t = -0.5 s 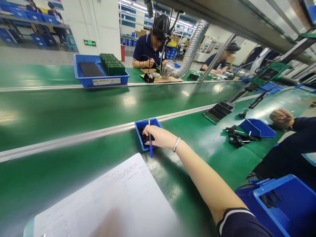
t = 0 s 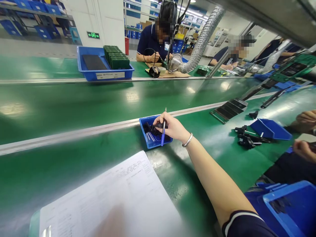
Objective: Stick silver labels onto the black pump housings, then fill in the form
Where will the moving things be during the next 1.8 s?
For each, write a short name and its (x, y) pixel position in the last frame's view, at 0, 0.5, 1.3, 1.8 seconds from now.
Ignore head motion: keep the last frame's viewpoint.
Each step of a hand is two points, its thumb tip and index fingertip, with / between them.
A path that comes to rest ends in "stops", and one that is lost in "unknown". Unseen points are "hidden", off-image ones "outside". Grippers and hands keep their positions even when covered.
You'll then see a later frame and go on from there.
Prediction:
blue and black ballpoint pen: (163, 128) (163, 127) (143, 197) (147, 205)
right hand: (157, 128)/(163, 123) (154, 123)/(162, 121) (120, 200)/(124, 199) (123, 203)/(126, 204)

